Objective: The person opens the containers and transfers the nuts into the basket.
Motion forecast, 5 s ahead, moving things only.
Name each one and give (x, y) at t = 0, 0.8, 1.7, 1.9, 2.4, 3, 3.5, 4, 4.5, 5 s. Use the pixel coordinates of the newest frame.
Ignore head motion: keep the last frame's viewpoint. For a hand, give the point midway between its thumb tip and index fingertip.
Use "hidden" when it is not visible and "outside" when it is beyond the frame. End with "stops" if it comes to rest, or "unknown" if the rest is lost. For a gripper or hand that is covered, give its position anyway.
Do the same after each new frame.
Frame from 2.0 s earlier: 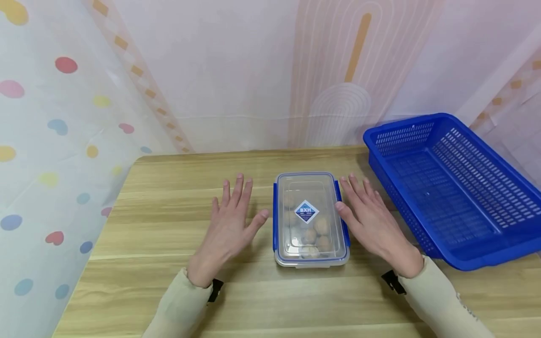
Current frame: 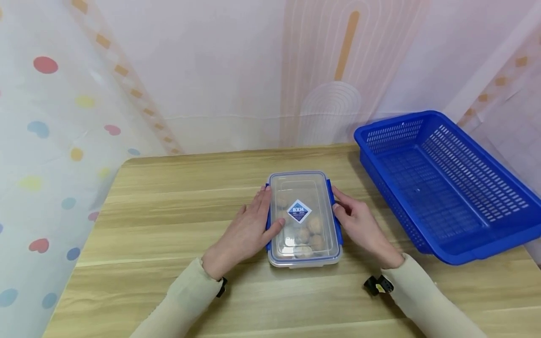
right hand: (320, 195) (324, 197) (325, 191) (325, 192) (324, 191) (309, 198) (303, 201) stops

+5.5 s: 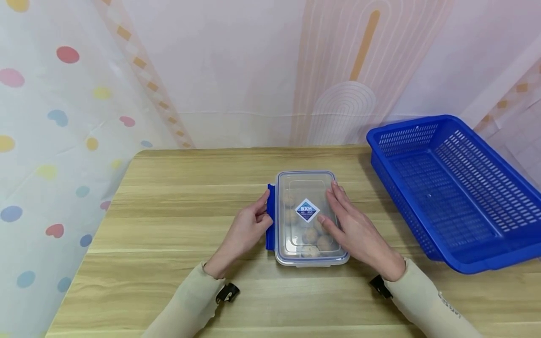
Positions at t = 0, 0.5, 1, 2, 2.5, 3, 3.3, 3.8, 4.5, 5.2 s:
clear plastic lid with blue trim and diamond label: (309, 215) (309, 215) (309, 215) (309, 215) (310, 215) (310, 215) (310, 214) (310, 213) (303, 209) (287, 203)
left hand: (258, 202) (255, 207) (257, 208) (264, 210) (267, 215) (268, 217) (267, 217) (267, 217) (260, 213) (241, 208)

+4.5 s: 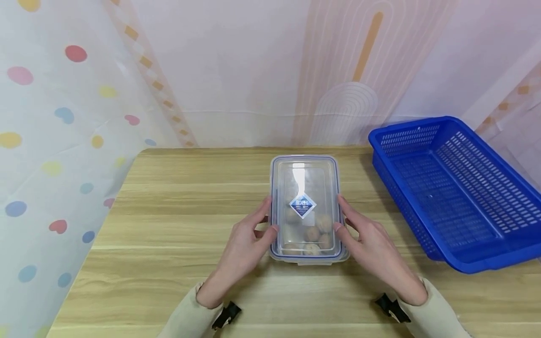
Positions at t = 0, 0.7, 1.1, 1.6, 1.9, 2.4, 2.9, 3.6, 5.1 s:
clear plastic lid with blue trim and diamond label: (305, 207) (290, 202) (277, 204) (257, 205) (247, 207) (228, 210) (210, 219) (207, 227) (211, 232)
left hand: (262, 211) (243, 205) (233, 206) (213, 208) (202, 209) (184, 212) (166, 219) (167, 224) (173, 228)
right hand: (323, 207) (308, 205) (297, 207) (278, 208) (267, 209) (248, 210) (228, 217) (223, 224) (223, 234)

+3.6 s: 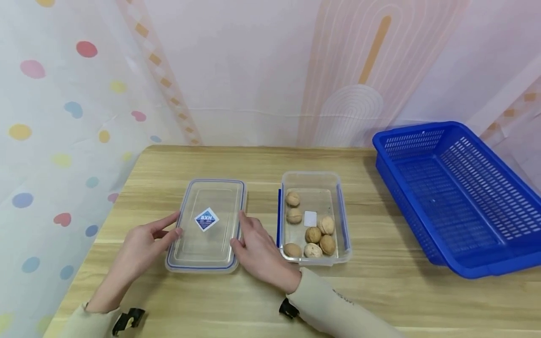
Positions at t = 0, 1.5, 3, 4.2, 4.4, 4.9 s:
left hand: (170, 220) (176, 224) (227, 223) (276, 222) (278, 223) unknown
right hand: (225, 222) (225, 232) (281, 228) (303, 200) (297, 198) (288, 194)

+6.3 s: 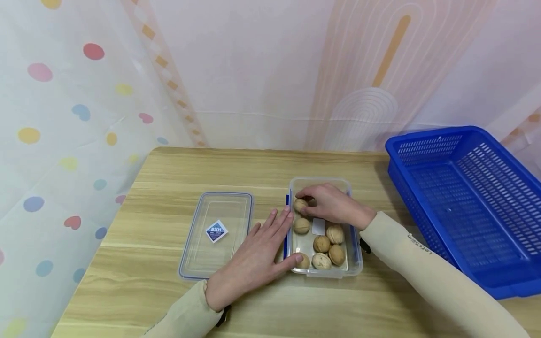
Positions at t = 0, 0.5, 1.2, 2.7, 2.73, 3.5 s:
light brown walnut: (301, 206) (305, 201) (317, 197) (434, 207) (438, 206) (480, 178)
right hand: (286, 203) (290, 198) (304, 196) (418, 207) (422, 206) (464, 175)

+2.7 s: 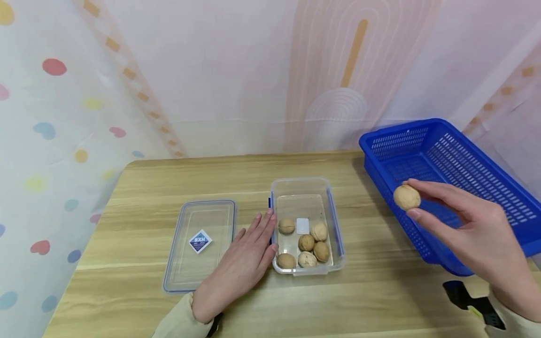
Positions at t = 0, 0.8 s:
light brown walnut: (407, 196) (443, 166)
right hand: (394, 198) (431, 165)

